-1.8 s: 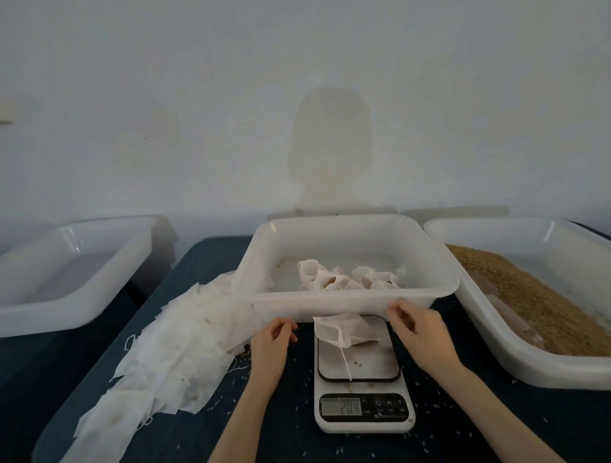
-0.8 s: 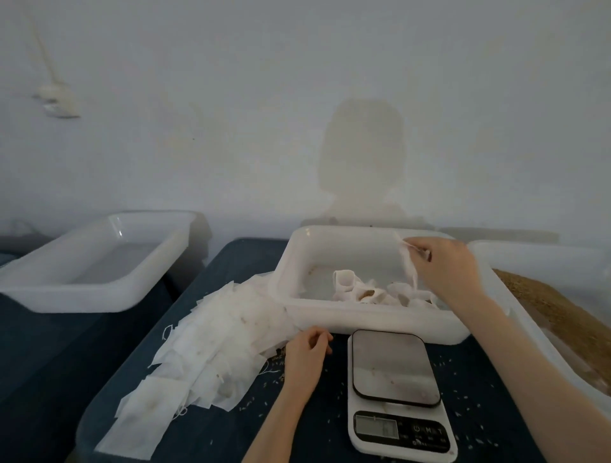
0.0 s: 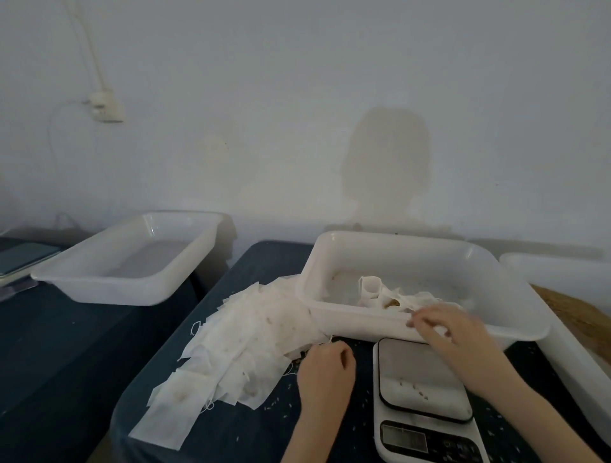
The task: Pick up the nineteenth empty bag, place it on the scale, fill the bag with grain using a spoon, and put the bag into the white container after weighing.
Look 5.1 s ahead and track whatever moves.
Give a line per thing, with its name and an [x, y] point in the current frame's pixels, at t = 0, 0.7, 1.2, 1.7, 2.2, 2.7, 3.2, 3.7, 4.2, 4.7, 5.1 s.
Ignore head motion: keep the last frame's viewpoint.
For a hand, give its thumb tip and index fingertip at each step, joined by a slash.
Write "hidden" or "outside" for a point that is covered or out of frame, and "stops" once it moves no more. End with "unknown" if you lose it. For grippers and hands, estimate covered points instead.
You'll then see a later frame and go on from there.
small white drawstring bag: hidden [266, 343] [284, 311] [354, 338] [387, 320] [403, 322] [425, 353] [438, 360] [452, 361] [465, 340] [471, 346]
clear plastic scoop: outside outside outside outside outside outside outside outside outside outside [600, 354]
left hand: [346, 346]/[350, 353] [241, 326]/[252, 324] [263, 307]/[266, 303] [334, 341]/[334, 338] [401, 333]/[398, 337] [397, 346]/[393, 347] [411, 355]/[410, 356] [443, 355]/[434, 365] [478, 390]/[474, 355] [490, 358]/[481, 340] [492, 363]/[482, 343]
right hand: [411, 324]/[404, 331] [382, 380]/[380, 392] [359, 385]/[349, 384] [370, 347]/[363, 363] [394, 333]/[388, 350] [408, 346]/[407, 342] [417, 342]/[405, 348] [425, 362]/[426, 368] [469, 354]/[465, 384] [564, 307]/[585, 334] [593, 353]/outside

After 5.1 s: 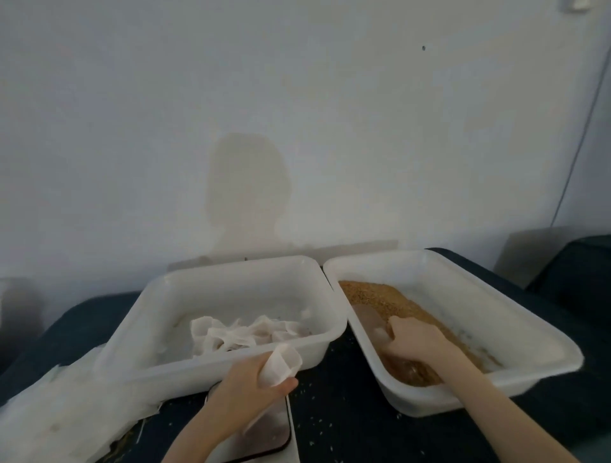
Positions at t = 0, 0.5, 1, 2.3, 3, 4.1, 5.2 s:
small white drawstring bag: [279, 369] [275, 376] [287, 381] [277, 384] [275, 386] [220, 367] [226, 378]
clear plastic scoop: [380, 334] [384, 328] [373, 309] [376, 294] [373, 291] [290, 336] [274, 360]
left hand: [297, 379]/[288, 362] [294, 388]/[288, 368] [303, 395]/[297, 380] [293, 397]/[287, 388] [291, 397]/[282, 391] [241, 378]/[228, 350] [247, 397]/[238, 339]
right hand: [377, 334]/[392, 335] [399, 322]/[411, 315] [385, 316]/[381, 320] [396, 304]/[393, 297] [396, 301]/[394, 293] [357, 323]/[337, 314] [331, 334]/[311, 328]

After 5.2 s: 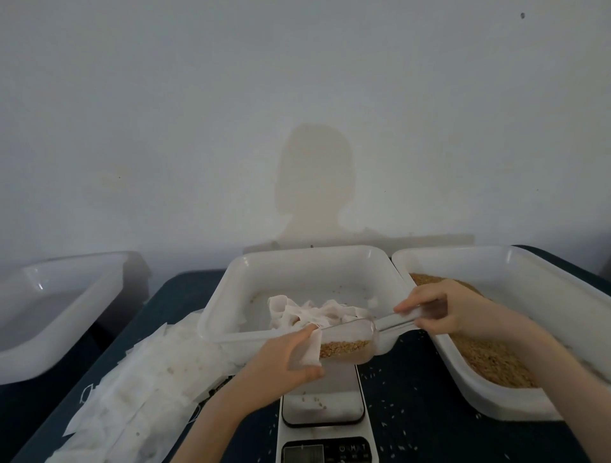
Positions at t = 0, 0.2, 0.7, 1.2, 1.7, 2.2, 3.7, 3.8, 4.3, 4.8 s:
small white drawstring bag: [307, 350] [303, 350] [316, 359] [322, 362] [300, 343] [318, 351] [315, 375] [315, 375] [315, 375] [300, 375]
clear plastic scoop: [355, 339] [349, 338] [351, 310] [332, 305] [347, 314] [394, 252] [461, 340] stops
left hand: [327, 369]/[316, 317] [326, 367]/[314, 318] [339, 356]/[334, 332] [343, 358]/[337, 329] [315, 342]/[303, 312] [328, 338]/[326, 341] [255, 364]/[271, 367] [255, 367]/[269, 372] [254, 371]/[268, 377] [256, 372]/[269, 377]
right hand: [412, 322]/[391, 313] [404, 318]/[387, 308] [369, 253]/[380, 214] [318, 242]/[321, 200] [397, 294]/[392, 276] [457, 277]/[453, 280] [353, 344]/[358, 354] [362, 354]/[366, 365] [368, 361]/[369, 373] [289, 372]/[305, 360]

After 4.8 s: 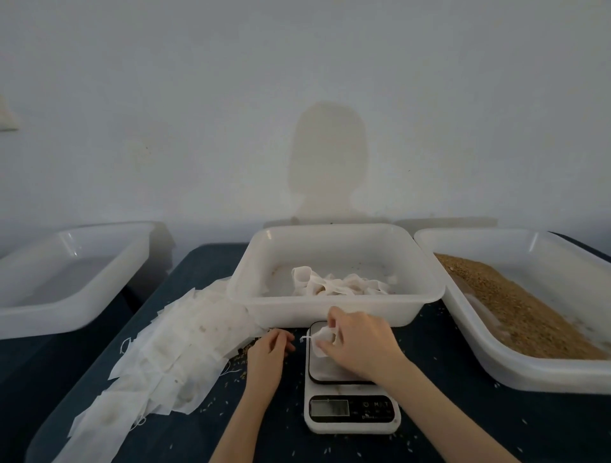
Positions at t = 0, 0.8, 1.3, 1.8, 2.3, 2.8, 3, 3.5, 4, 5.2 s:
small white drawstring bag: [325, 339] [339, 315] [352, 306] [354, 311] [351, 310] [330, 306] [327, 316] [328, 325] [338, 327] [342, 305]
clear plastic scoop: [484, 313] [484, 313] [484, 313] [471, 293] [461, 258] [394, 268] [386, 285] [389, 299] [387, 303] [403, 287]
left hand: [282, 335]/[295, 340] [358, 327]/[343, 298] [364, 324]/[360, 303] [364, 327]/[361, 307] [362, 326]/[358, 307] [350, 316]/[348, 308] [342, 322]/[339, 318] [346, 325]/[342, 321] [359, 332]/[349, 314] [352, 304]/[348, 295]
right hand: [317, 333]/[331, 324] [341, 290]/[347, 297] [468, 254]/[471, 267] [473, 294]/[482, 307] [470, 269]/[489, 288] [443, 277]/[428, 265] [438, 287]/[423, 277] [441, 292]/[421, 280] [433, 287]/[406, 275] [452, 290]/[438, 279]

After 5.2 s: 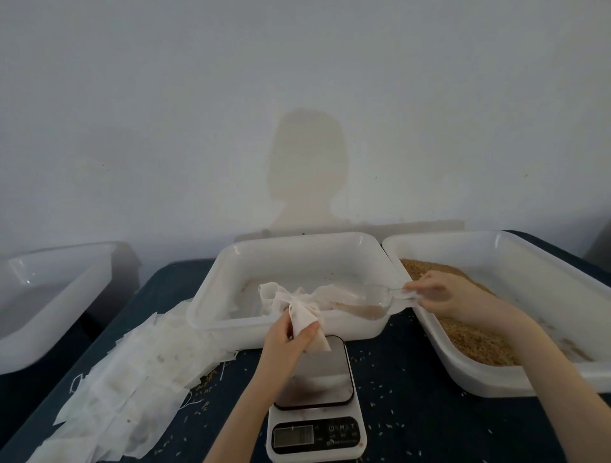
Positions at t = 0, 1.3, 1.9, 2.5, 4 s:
small white drawstring bag: [306, 323] [306, 363] [306, 363] [306, 363] [255, 306]
clear plastic scoop: [365, 302] [467, 336] stops
left hand: [315, 322]/[311, 312] [287, 387]/[277, 337] [250, 364]/[248, 352] [250, 365]/[249, 353] [245, 306]/[238, 322]
right hand: [414, 300]/[399, 290] [353, 328]/[350, 328] [365, 338]/[356, 343] stops

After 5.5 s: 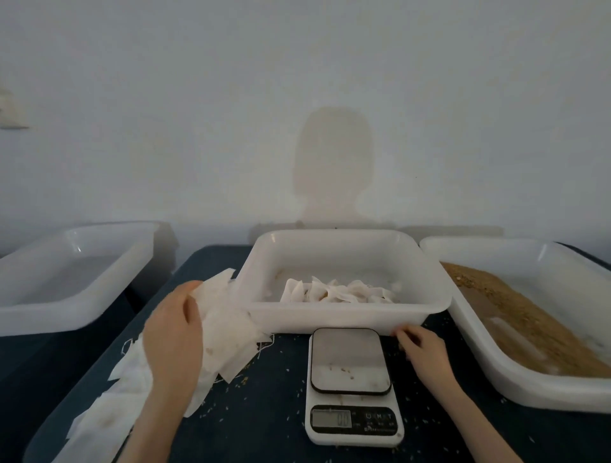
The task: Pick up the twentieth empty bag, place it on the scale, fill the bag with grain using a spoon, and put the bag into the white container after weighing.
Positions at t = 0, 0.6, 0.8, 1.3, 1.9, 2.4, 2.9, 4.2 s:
small white drawstring bag: [212, 291] [330, 314] [336, 319] [338, 323] [337, 316] [331, 308] [346, 322] [383, 334]
clear plastic scoop: [511, 339] [511, 339] [511, 339] [511, 339] [511, 339] [511, 339] [511, 339] [527, 343]
left hand: [183, 303]/[197, 285] [315, 315]/[325, 311] [321, 323]/[329, 315] [329, 335]/[323, 313] [330, 321]/[325, 306] [326, 315]/[324, 294] [347, 314]/[346, 284] [396, 353]/[389, 334]
right hand: [396, 332]/[390, 338] [343, 310]/[334, 324] [342, 325]/[334, 331] [347, 322]/[338, 326] [326, 328]/[328, 320] [346, 308]/[342, 315] [353, 320]/[357, 336] [494, 324]/[522, 333]

